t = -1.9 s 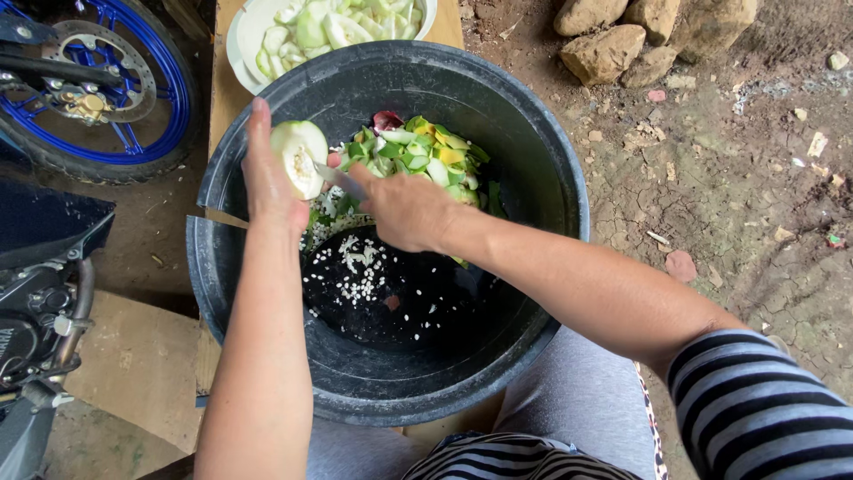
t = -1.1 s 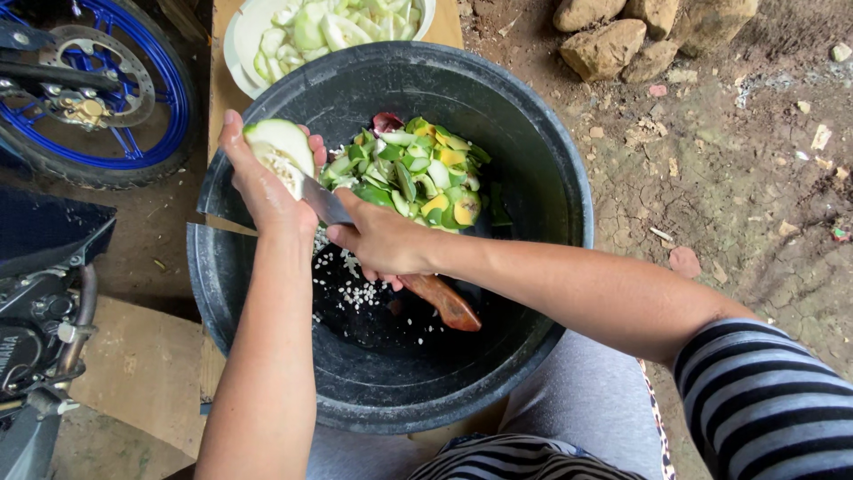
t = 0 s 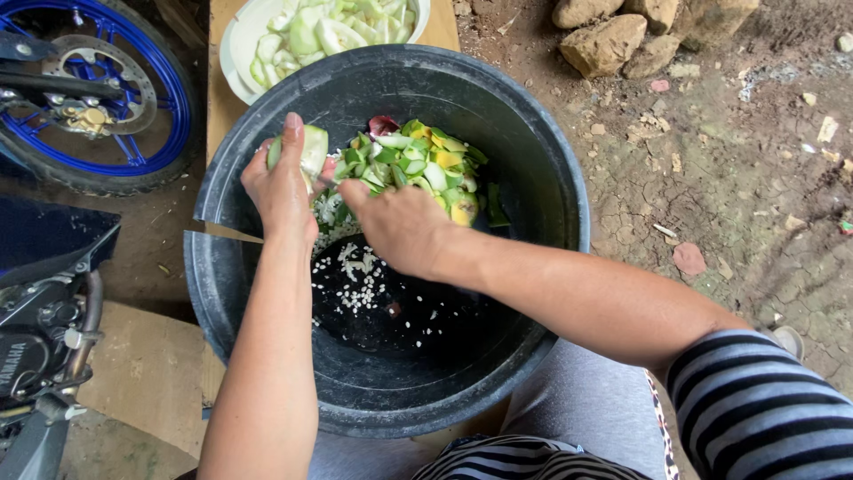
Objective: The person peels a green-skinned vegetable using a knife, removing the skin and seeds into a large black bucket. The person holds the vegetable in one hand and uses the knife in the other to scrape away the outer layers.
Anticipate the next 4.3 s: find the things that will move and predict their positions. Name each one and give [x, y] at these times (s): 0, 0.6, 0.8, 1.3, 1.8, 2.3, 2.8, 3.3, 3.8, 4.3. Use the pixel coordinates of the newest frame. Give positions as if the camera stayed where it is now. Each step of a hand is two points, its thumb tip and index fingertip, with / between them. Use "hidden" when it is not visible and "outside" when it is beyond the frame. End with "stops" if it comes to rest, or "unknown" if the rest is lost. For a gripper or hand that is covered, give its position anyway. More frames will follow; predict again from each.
green vegetable piece: [307, 152] [323, 159] [309, 162] [306, 166] [333, 166] [315, 171] [309, 151] [296, 158] [312, 148] [304, 165]
knife with wooden handle: [395, 240] [432, 271] [428, 264] [420, 253] [424, 229] [419, 239] [396, 246] [400, 258] [398, 250] [408, 246]
left hand: [290, 114]/[302, 133] [300, 118]/[318, 138] [276, 120]/[308, 136] [275, 124]/[306, 138] [329, 138]/[332, 151] [281, 127]/[311, 136] [277, 126]/[310, 122] [258, 120]/[305, 128] [282, 120]/[316, 123] [267, 130]/[316, 135]
right hand: [386, 216]/[366, 198] [387, 235]/[355, 196] [405, 251]/[369, 225] [400, 246]/[358, 211] [377, 220]/[351, 203] [361, 207]/[352, 197] [343, 206]/[335, 219] [358, 222]/[349, 211] [343, 204]/[331, 207] [383, 219]/[366, 190]

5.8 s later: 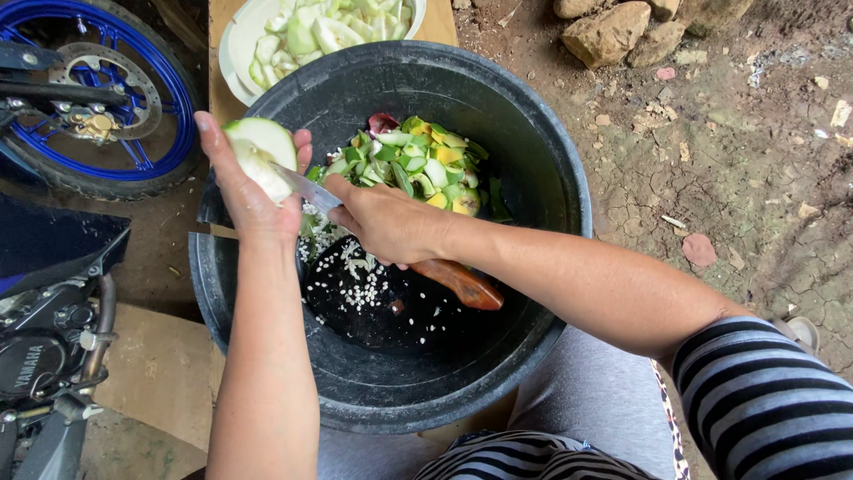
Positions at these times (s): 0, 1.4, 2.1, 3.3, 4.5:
green vegetable piece: [263, 155] [266, 162] [259, 157] [263, 149] [323, 180]
knife with wooden handle: [384, 240] [392, 233] [358, 265] [368, 259] [361, 185]
left hand: [194, 126]/[256, 120] [201, 117]/[270, 123] [180, 132]/[256, 122] [199, 133]/[260, 118] [303, 149]/[308, 156]
right hand: [338, 215]/[334, 203] [344, 202]/[340, 202] [310, 232]/[302, 233] [315, 200]/[313, 231] [323, 189]/[345, 156]

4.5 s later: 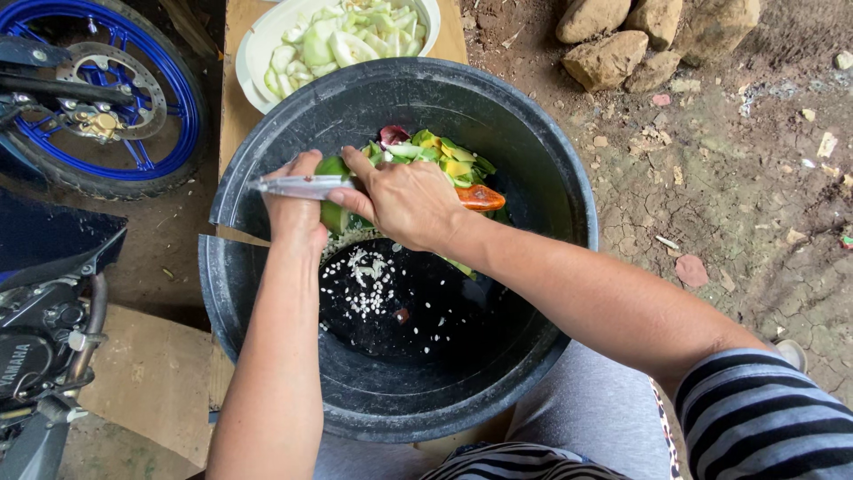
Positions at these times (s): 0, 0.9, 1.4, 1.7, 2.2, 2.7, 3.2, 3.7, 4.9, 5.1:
green vegetable piece: [333, 184] [346, 190] [355, 174] [337, 167] [324, 162] [341, 171] [331, 162] [330, 164] [321, 191] [313, 176]
knife with wooden handle: [373, 191] [372, 176] [357, 134] [354, 135] [363, 185] [357, 165] [370, 160] [357, 184] [363, 173] [364, 200]
left hand: [316, 153]/[320, 160] [322, 140]/[331, 146] [332, 138]/[351, 165] [314, 142]/[332, 146] [291, 141]/[304, 160] [310, 144]/[336, 159] [294, 119]/[308, 132] [311, 148]/[318, 154] [276, 130]/[307, 137] [282, 147]/[306, 151]
right hand: [337, 193]/[358, 162] [335, 172]/[373, 164] [353, 137]/[377, 148] [357, 133]/[365, 126] [330, 192]/[351, 136] [336, 163]/[373, 163] [362, 121]/[355, 175] [324, 193]/[353, 163] [341, 181]/[354, 110] [324, 216]/[329, 140]

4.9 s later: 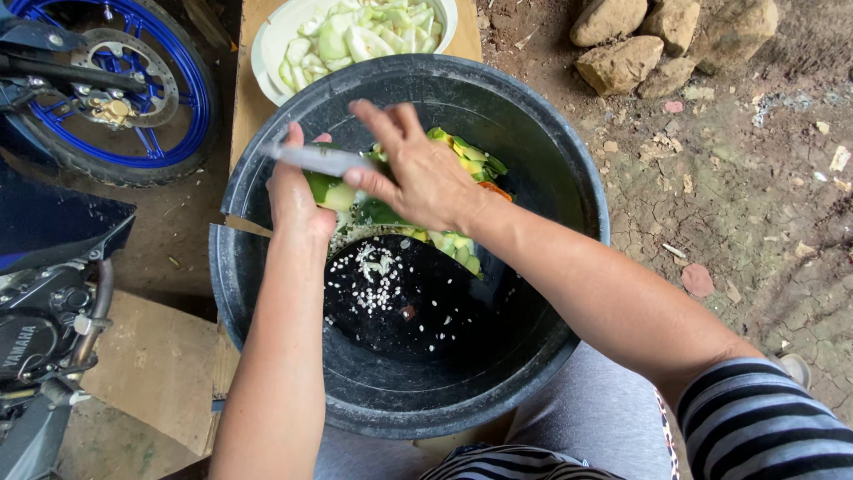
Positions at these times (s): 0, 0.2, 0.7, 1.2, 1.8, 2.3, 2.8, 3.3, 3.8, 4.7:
green vegetable piece: [329, 187] [322, 171] [336, 158] [366, 183] [341, 167] [335, 157] [328, 161] [338, 155] [352, 169] [374, 189]
knife with wooden handle: [373, 169] [373, 196] [370, 185] [374, 141] [374, 182] [369, 178] [375, 183] [365, 171] [366, 169] [372, 135]
left hand: [287, 125]/[317, 133] [293, 141]/[316, 147] [311, 140]/[336, 146] [346, 141]/[366, 153] [310, 133]/[333, 141] [296, 128]/[326, 144] [289, 138]/[306, 151] [298, 124]/[331, 142] [322, 134]/[337, 150] [361, 147]/[372, 174]
right hand: [351, 176]/[366, 107] [334, 211]/[341, 135] [332, 193]/[364, 128] [360, 133]/[382, 153] [344, 184]/[367, 133] [343, 181]/[360, 134] [338, 192]/[357, 131] [348, 170]/[363, 120] [343, 172]/[371, 146] [362, 125]/[374, 149]

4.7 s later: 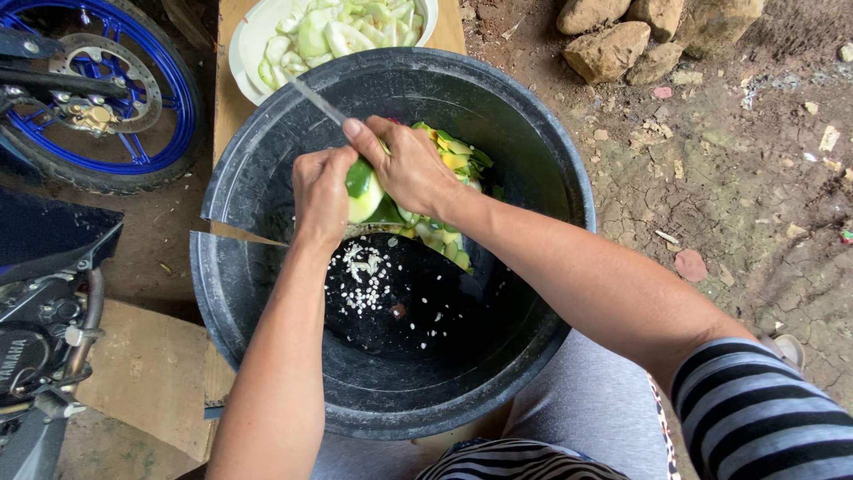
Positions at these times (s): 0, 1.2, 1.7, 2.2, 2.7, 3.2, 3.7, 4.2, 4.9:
green vegetable piece: [361, 188] [353, 185] [337, 174] [322, 165] [319, 165] [314, 173] [333, 170] [321, 155] [354, 179]
knife with wooden handle: [357, 133] [358, 149] [351, 167] [358, 166] [355, 155] [359, 201] [357, 188] [360, 183] [360, 147]
left hand: [347, 146]/[359, 173] [323, 143]/[347, 164] [302, 134]/[325, 161] [278, 134]/[299, 147] [283, 130]/[306, 128] [291, 141]/[310, 149] [323, 142]/[330, 148] [276, 134]/[311, 136] [322, 142]/[338, 150]
right hand: [346, 124]/[360, 147] [336, 153]/[357, 159] [328, 167]/[360, 161] [344, 164]/[353, 146] [343, 157]/[365, 168] [322, 217]/[327, 134] [323, 202]/[348, 158] [326, 188]/[351, 121] [337, 147]/[357, 147]

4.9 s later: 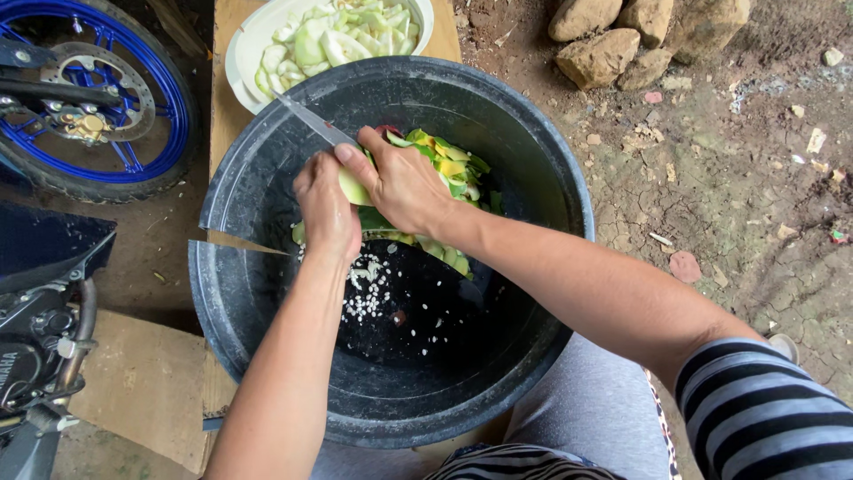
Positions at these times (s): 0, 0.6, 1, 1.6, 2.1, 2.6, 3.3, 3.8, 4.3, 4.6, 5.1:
green vegetable piece: [353, 183] [341, 164] [350, 167] [329, 167] [339, 162] [351, 159] [343, 171] [326, 164] [353, 156] [361, 174] [329, 154]
knife with wooden handle: [360, 151] [352, 171] [355, 160] [347, 189] [360, 175] [369, 140] [363, 174] [363, 187] [356, 156] [375, 153] [362, 177]
left hand: [321, 146]/[337, 154] [303, 144]/[318, 151] [321, 144]/[336, 151] [289, 139]/[315, 155] [310, 149]/[326, 159] [321, 136]/[342, 135] [315, 151]/[326, 148] [289, 150]/[312, 165] [324, 138]/[353, 160] [329, 138]/[351, 163] [289, 139]/[324, 165]
right hand: [336, 151]/[356, 151] [329, 175]/[359, 160] [340, 156]/[372, 164] [327, 187]/[348, 144] [330, 175]/[363, 166] [355, 128]/[355, 139] [333, 176]/[364, 160] [330, 190]/[346, 133] [344, 154]/[372, 151] [349, 129]/[363, 143] [326, 184]/[347, 128]

